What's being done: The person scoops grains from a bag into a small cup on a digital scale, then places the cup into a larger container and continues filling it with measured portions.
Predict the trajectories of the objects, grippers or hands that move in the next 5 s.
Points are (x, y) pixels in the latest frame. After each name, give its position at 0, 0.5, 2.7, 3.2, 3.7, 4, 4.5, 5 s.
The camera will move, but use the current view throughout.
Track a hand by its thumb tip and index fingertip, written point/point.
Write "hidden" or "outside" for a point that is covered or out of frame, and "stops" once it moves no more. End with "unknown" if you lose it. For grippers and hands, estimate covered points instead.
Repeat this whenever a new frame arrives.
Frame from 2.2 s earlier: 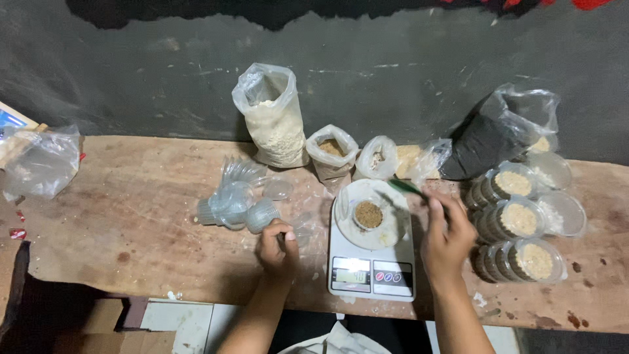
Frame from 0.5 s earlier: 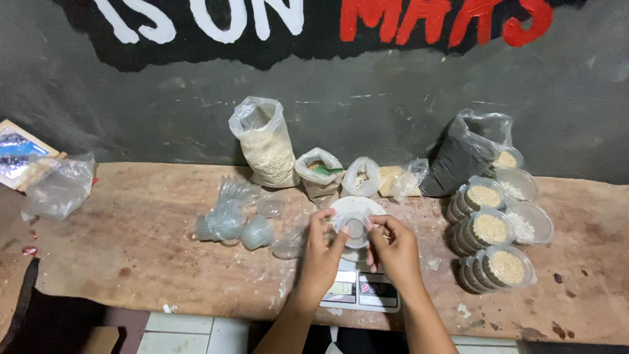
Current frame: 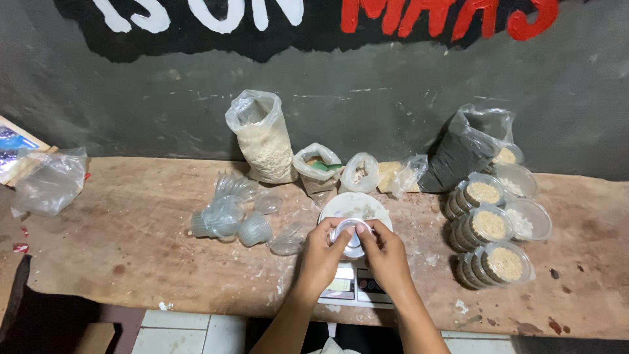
small clear plastic cup with hinged lid: (352, 238) (372, 257) outside outside outside outside outside hidden
small clear plastic cup with hinged lid: hidden hidden hidden hidden hidden hidden (289, 211) (344, 232)
short stack of clear plastic cups: (255, 229) (255, 229) (255, 229) (255, 229) (255, 234) (259, 236) (267, 237) (265, 231)
left hand: (351, 228)/(352, 225) (355, 241)/(362, 228) (194, 127)/(189, 124) (256, 138)/(244, 121) (255, 241)/(252, 219) (263, 247)/(251, 215) (273, 235)/(267, 223) (313, 240)/(301, 209)
right hand: (360, 228)/(355, 234) (377, 245)/(371, 245) (219, 340)/(202, 335) unknown

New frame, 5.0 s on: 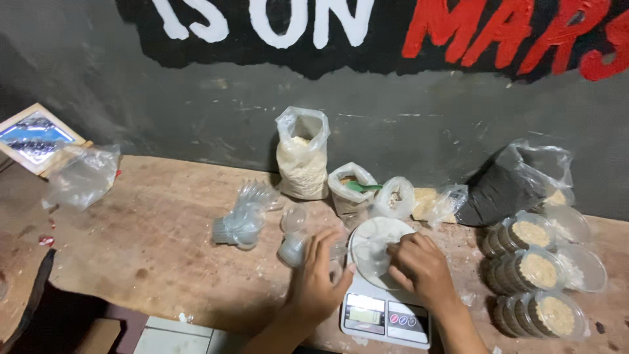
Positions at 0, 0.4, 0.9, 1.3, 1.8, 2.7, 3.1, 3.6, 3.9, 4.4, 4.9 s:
green plastic spoon: (364, 187) (364, 187) (364, 187) (363, 189) (360, 184) (362, 179) (369, 178) (372, 179) (373, 177) (379, 178) (390, 172)
small clear plastic cup with hinged lid: (374, 256) (379, 256) (382, 255) (382, 255) (382, 255) (382, 255) (382, 255) (382, 255) (382, 255) (381, 249) (392, 249)
left hand: (350, 264)/(339, 230) (363, 231)/(359, 229) (363, 226)/(356, 218) (349, 186)/(340, 191) (342, 193)/(334, 192) (356, 217)/(337, 199) (355, 216)/(339, 201) (353, 218)/(341, 204) (350, 216)/(343, 204) (369, 228)/(369, 222) (372, 230)/(365, 231)
right hand: (384, 264)/(388, 255) (401, 245)/(398, 237) (398, 184)/(384, 180) (372, 180)/(368, 181) (375, 180)/(375, 174) (370, 174)/(367, 172) (368, 174)/(362, 176) (374, 175)/(367, 175) (379, 174)/(371, 174) (396, 171)/(387, 171) (407, 167)/(399, 166)

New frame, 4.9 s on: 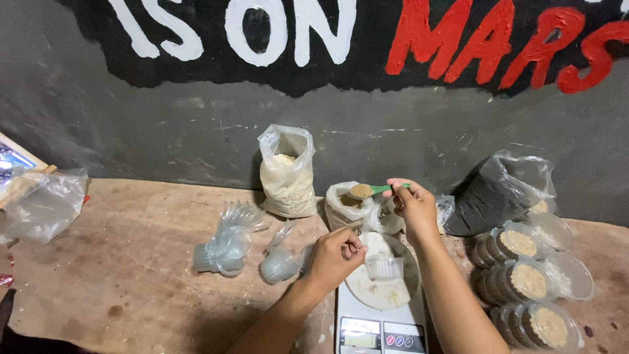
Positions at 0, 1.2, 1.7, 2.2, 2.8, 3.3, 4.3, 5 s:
green plastic spoon: (378, 189) (403, 251) (403, 252) (360, 195) (358, 197) (361, 197) (380, 198) (402, 249)
left hand: (363, 250)/(357, 252) (366, 253)/(358, 255) (361, 261)/(354, 256) (340, 239)/(329, 226) (338, 235)/(325, 222) (339, 232)/(330, 215) (329, 223)/(332, 218) (328, 223)/(334, 220)
right hand: (396, 183)/(388, 182) (422, 248)/(415, 243) (422, 258)/(414, 252) (372, 196)/(365, 193) (361, 193)/(354, 193) (370, 193)/(362, 190) (401, 194)/(393, 190) (424, 244)/(416, 239)

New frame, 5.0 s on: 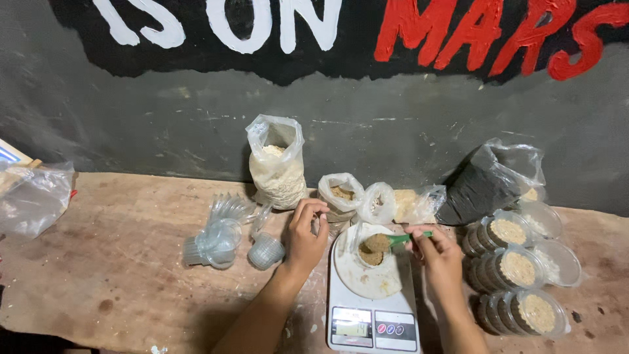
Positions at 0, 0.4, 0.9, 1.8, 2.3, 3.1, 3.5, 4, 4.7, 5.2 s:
green plastic spoon: (394, 239) (393, 244) (386, 250) (351, 191) (349, 190) (352, 189) (356, 189) (379, 195) (398, 245) (395, 250)
left hand: (319, 215)/(326, 212) (318, 215)/(325, 213) (317, 215)/(325, 214) (328, 222)/(318, 212) (330, 223)/(317, 212) (329, 221)/(322, 211) (326, 220)/(323, 214) (320, 215)/(318, 211) (318, 213)/(322, 212) (326, 220)/(328, 219)
right hand: (416, 234)/(408, 229) (409, 257)/(402, 248) (401, 260)/(393, 254) (358, 193)/(352, 190) (353, 189)/(345, 188) (359, 185)/(353, 183) (370, 183)/(365, 179) (401, 192)/(392, 186) (417, 244)/(409, 238) (414, 263)/(405, 253)

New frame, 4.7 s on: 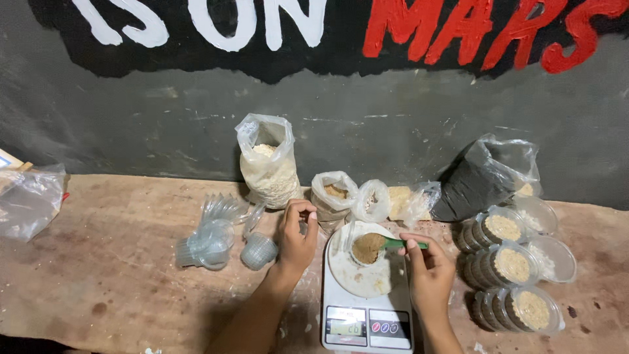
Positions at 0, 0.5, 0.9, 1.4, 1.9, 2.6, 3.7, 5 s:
green plastic spoon: (391, 243) (387, 248) (377, 254) (413, 232) (458, 237) (342, 186) (356, 184) (394, 237)
left hand: (310, 213)/(314, 211) (319, 219)/(321, 218) (324, 221)/(326, 218) (322, 221)/(324, 218) (310, 217)/(309, 212) (320, 222)/(309, 206) (324, 224)/(310, 201) (313, 218)/(305, 196)
right hand: (410, 242)/(403, 236) (407, 262)/(397, 251) (396, 262)/(387, 256) (436, 248)/(431, 241) (490, 270)/(484, 259) (354, 190)/(348, 186) (371, 178)/(363, 175) (414, 235)/(405, 232)

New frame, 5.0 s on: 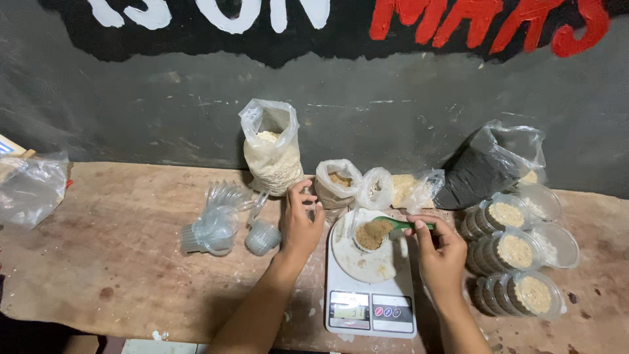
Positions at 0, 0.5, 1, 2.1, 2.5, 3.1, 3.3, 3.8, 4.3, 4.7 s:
green plastic spoon: (398, 224) (402, 226) (403, 224) (389, 233) (391, 192) (401, 173) (410, 208) (383, 244) (392, 233) (376, 177)
right hand: (419, 222)/(410, 219) (424, 221)/(415, 215) (426, 219)/(418, 213) (409, 227)/(399, 223) (414, 189)/(403, 183) (422, 185)/(411, 178) (434, 215)/(423, 213) (406, 245)/(395, 243) (416, 223)/(405, 225) (400, 173)/(389, 171)

